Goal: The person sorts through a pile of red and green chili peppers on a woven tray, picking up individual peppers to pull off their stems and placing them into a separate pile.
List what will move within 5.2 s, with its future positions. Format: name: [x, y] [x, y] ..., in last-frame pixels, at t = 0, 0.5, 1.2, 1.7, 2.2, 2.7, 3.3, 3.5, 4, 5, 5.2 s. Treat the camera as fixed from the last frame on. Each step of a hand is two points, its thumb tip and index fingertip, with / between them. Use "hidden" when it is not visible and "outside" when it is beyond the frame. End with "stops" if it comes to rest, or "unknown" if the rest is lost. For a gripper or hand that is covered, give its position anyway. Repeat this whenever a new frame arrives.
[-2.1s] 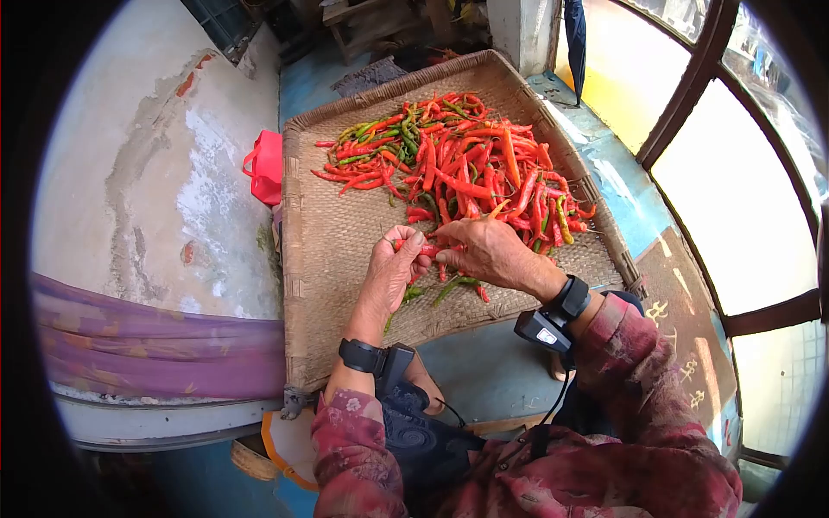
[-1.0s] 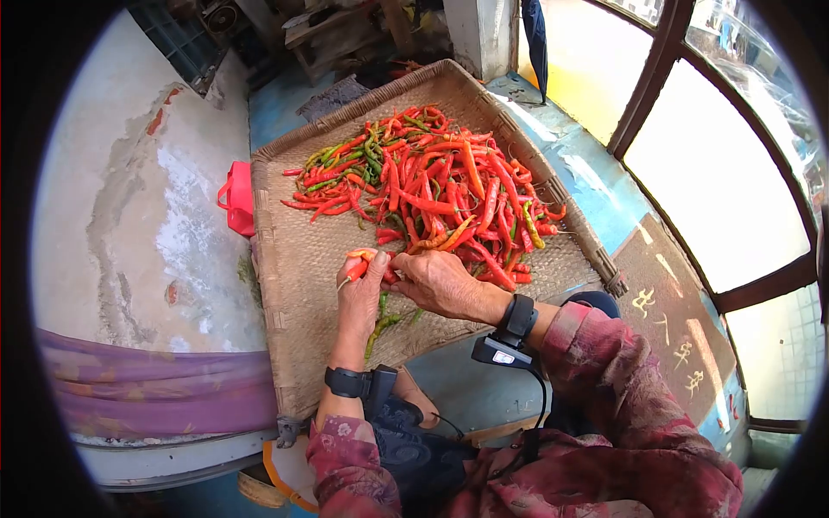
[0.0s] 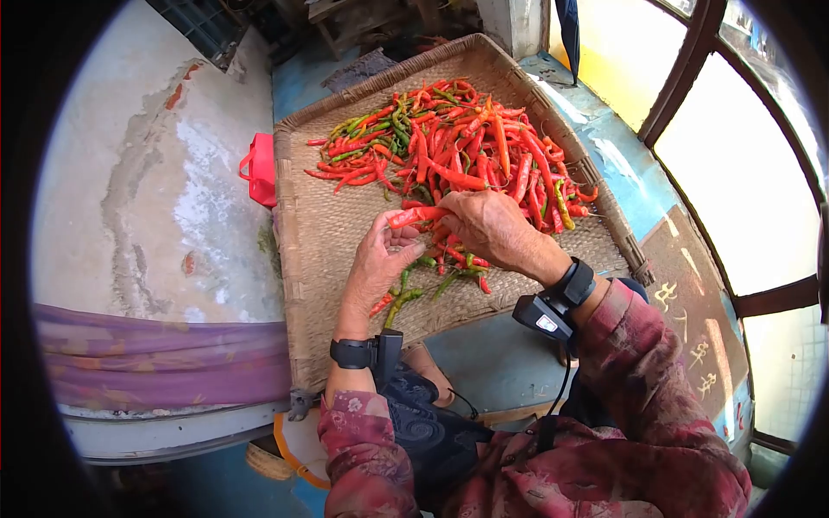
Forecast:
thick red chili: [417, 216] [456, 179] hidden hidden hidden hidden hidden hidden hidden hidden hidden
short orange-red chili: hidden hidden [427, 278] [427, 278] [427, 278] [431, 222] hidden hidden hidden hidden hidden
long wrinkled green chili: [399, 304] [403, 296] [438, 250] [537, 148] [530, 167] [525, 182] stops
left hand: [423, 245]/[411, 221] [389, 305]/[388, 284] [436, 261]/[423, 244] [420, 248]/[418, 235] [402, 248]/[402, 230] [424, 224]/[420, 217] [415, 267]/[410, 256] [437, 257]/[430, 248] [446, 292]/[440, 283] [413, 248]/[411, 243] [378, 238]/[376, 236]
right hand: [447, 223]/[450, 210] [455, 243]/[465, 236] [441, 233]/[450, 218] [488, 181]/[495, 155] [486, 184]/[483, 168] [458, 234]/[453, 213] [446, 250]/[442, 233] [451, 260]/[442, 242] [472, 217]/[472, 199] [449, 236]/[437, 211] [482, 188]/[476, 158]

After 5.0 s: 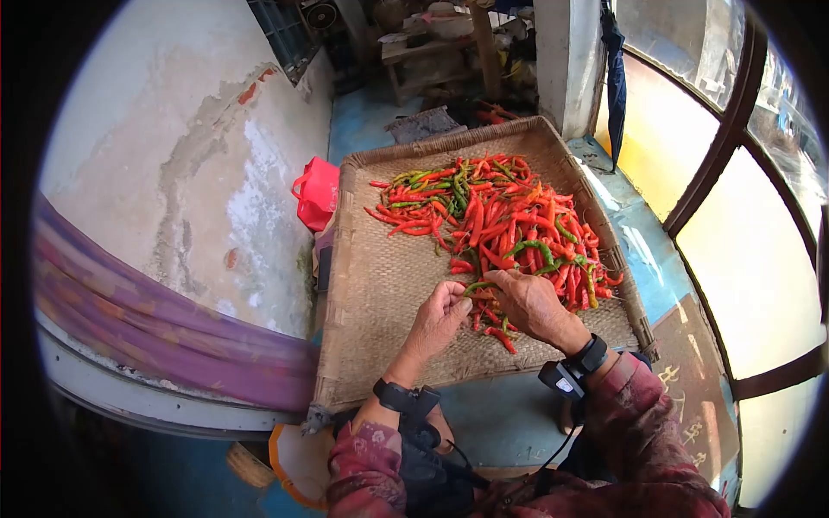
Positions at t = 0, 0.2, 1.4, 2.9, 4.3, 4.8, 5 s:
short red chili: hidden hidden hidden [381, 260] [414, 245] stops
thin orange chili: hidden hidden hidden hidden hidden [474, 315] [442, 299]
large red chili: hidden hidden hidden hidden hidden [518, 251] [536, 242]
left hand: [466, 302]/[463, 297] [435, 287]/[431, 285] [502, 299]/[493, 278] [439, 272]/[427, 252] [505, 291]/[502, 276] [459, 269]/[465, 260] [400, 253]/[387, 238]
right hand: [499, 297]/[493, 274] [535, 262]/[535, 237] [536, 275]/[537, 265] [554, 234]/[547, 241] [536, 264]/[528, 248] [524, 271]/[528, 268] [529, 267]/[532, 270]

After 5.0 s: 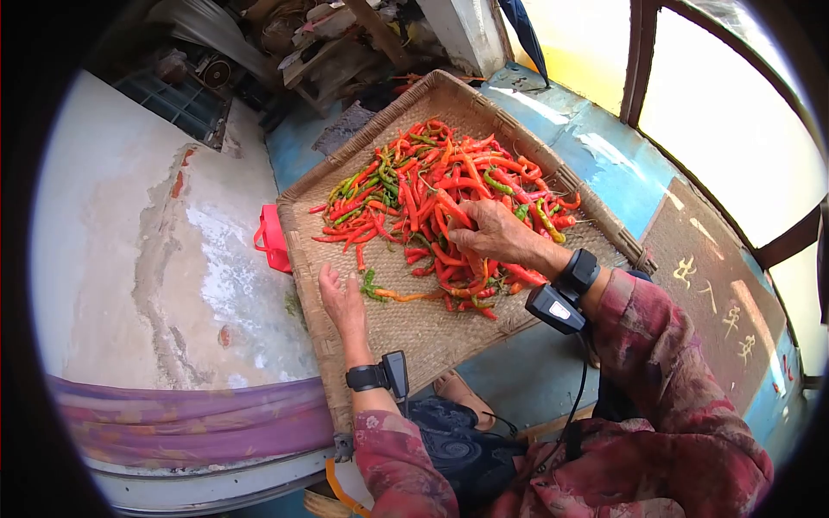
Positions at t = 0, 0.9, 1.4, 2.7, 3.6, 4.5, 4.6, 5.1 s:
thin orange chili: [403, 295] [363, 263] [363, 263] hidden hidden hidden hidden hidden
pointed green chili: hidden hidden hidden [495, 186] [446, 191] [428, 237] [430, 243] [333, 257]
left hand: [345, 272]/[328, 263] [400, 272]/[396, 268] [375, 288]/[359, 276] [461, 250]/[453, 230] [467, 258]/[463, 243] [447, 270]/[451, 266] [455, 273]/[458, 268] [422, 257]/[402, 243]
right hand: [456, 237]/[462, 238] [450, 229]/[453, 223] [450, 239]/[443, 221] [506, 226]/[501, 223] [461, 211]/[468, 206] [440, 258]/[447, 258] [443, 262]/[449, 262] [465, 208]/[463, 210]

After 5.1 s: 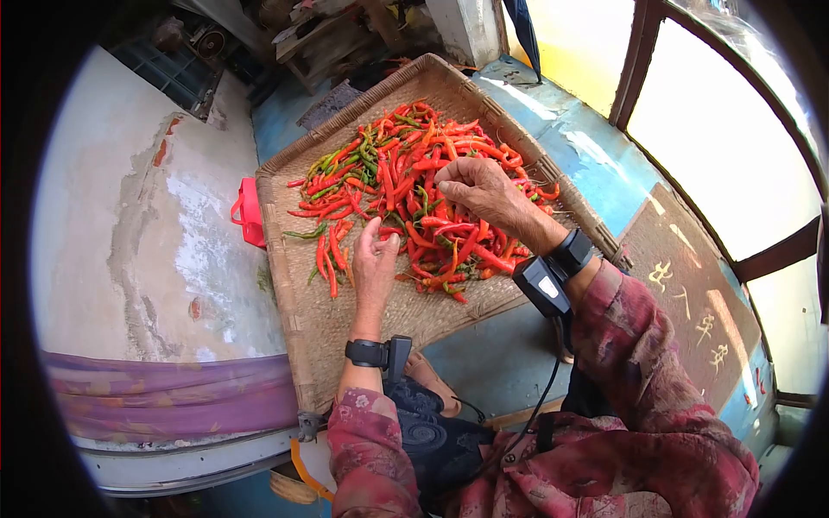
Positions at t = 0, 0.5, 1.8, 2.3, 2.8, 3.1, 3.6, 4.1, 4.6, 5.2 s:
straight red chili: hidden hidden hidden hidden [375, 220] [326, 253] hidden hidden hidden hidden
slender orange-red chili: hidden hidden hidden [392, 277] [392, 277] [392, 277] [330, 249] [348, 244] [348, 244] hidden
tapered red chili: hidden hidden hidden hidden hidden hidden hidden [437, 220] [386, 226] [341, 235]
left hand: [395, 234]/[377, 220] [407, 232]/[404, 226] [414, 245]/[412, 227] [336, 244]/[321, 233] [384, 236]/[386, 242] [380, 259]/[369, 260] [355, 255]/[339, 250] [450, 239]/[420, 215] [407, 234]/[404, 221] [357, 243]/[360, 234]
right hand: [442, 187]/[440, 188] [439, 205]/[438, 196] [444, 185]/[444, 171] [427, 194]/[436, 204] [420, 220]/[416, 207] [432, 198]/[432, 199] [438, 180]/[437, 188] [452, 150]/[451, 163] [413, 235]/[418, 213] [415, 204]/[425, 210]

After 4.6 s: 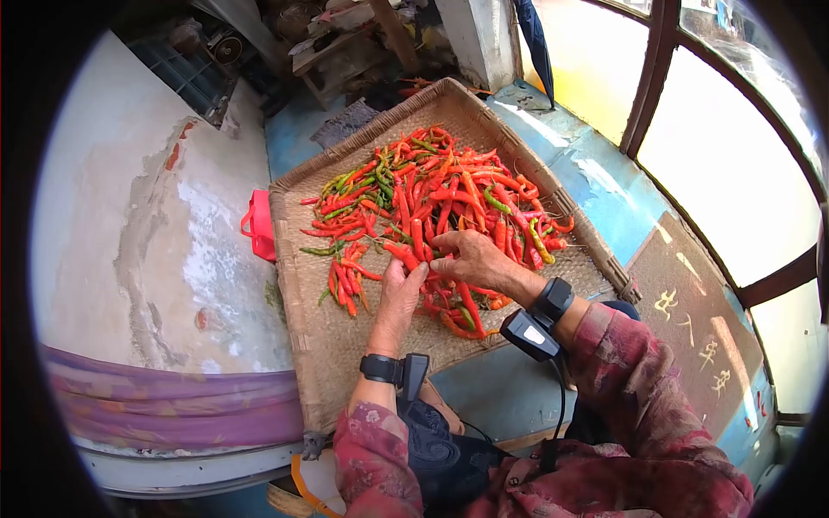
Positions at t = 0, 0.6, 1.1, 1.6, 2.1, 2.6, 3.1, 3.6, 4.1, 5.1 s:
tapered red chili: [404, 255] [357, 260] [358, 273] [358, 273] hidden hidden hidden hidden hidden hidden
pointed red chili: hidden hidden hidden hidden [447, 247] [357, 250] [338, 253] hidden hidden hidden
smooth green chili: hidden [448, 205] [454, 203] [460, 202] [465, 203] [467, 197] [462, 202] [456, 208] [471, 202] hidden
broad red chili: hidden [458, 210] [442, 236] [469, 205] [477, 200] [479, 199] [440, 251] [471, 203] [483, 198] [479, 201]
left hand: [424, 263]/[420, 249] [373, 269]/[375, 259] [440, 269]/[435, 267] [334, 267]/[312, 265] [440, 269]/[436, 259] [363, 259]/[368, 255] [341, 259]/[349, 254] [401, 261]/[404, 254] [346, 271]/[345, 270] [432, 283]/[416, 268]
right hand: [431, 265]/[436, 243] [434, 234]/[443, 240] [426, 261]/[444, 254] [444, 227]/[451, 235] [451, 219]/[452, 228] [453, 226]/[454, 231] [437, 275]/[451, 264] [441, 230]/[448, 245] [456, 214]/[455, 229] [456, 224]/[456, 233]

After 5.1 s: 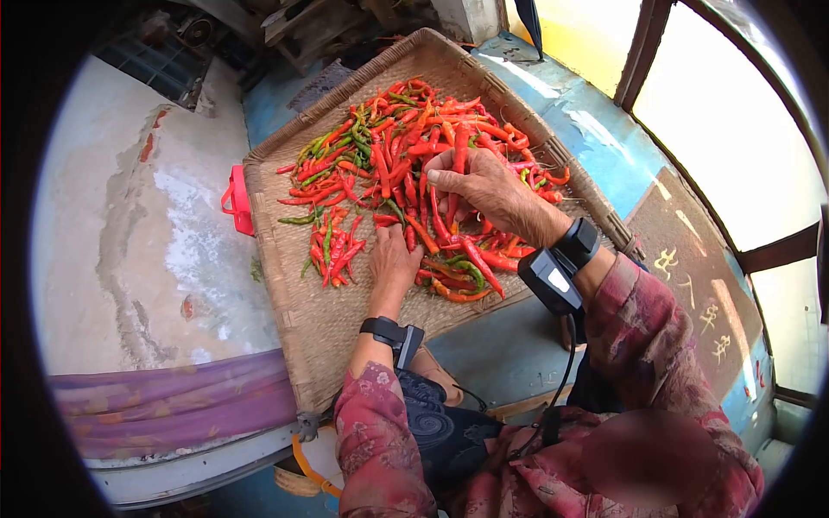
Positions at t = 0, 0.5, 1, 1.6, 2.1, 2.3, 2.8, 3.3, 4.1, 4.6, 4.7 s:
smooth green chili: hidden hidden [411, 171] [388, 216] [411, 201] [412, 186] [422, 158] [397, 206] [327, 248] stops
broad red chili: [460, 150] [426, 185] [442, 159] [423, 198] [421, 195] [428, 180] [440, 159] [416, 204] [430, 181] [393, 225] [393, 227]
long red chili: hidden [398, 225] [394, 236] [395, 240] [348, 227] [309, 235] [304, 240] [304, 240] [304, 240] hidden hidden
left hand: [417, 244]/[399, 229] [409, 227]/[400, 216] [375, 222]/[376, 209] [369, 223]/[368, 218] [325, 222]/[332, 223] [319, 235]/[326, 233] [357, 241]/[351, 239] [422, 243]/[431, 238] [406, 231]/[408, 229] stops
right hand: [434, 177]/[436, 188] [404, 205]/[421, 231] [425, 182]/[431, 192] [409, 229]/[414, 231] [422, 226]/[431, 223] [415, 212]/[424, 218] [424, 186]/[432, 200] [406, 232]/[412, 237] [411, 206]/[415, 212] [405, 253]/[416, 263] [405, 258]/[417, 263]

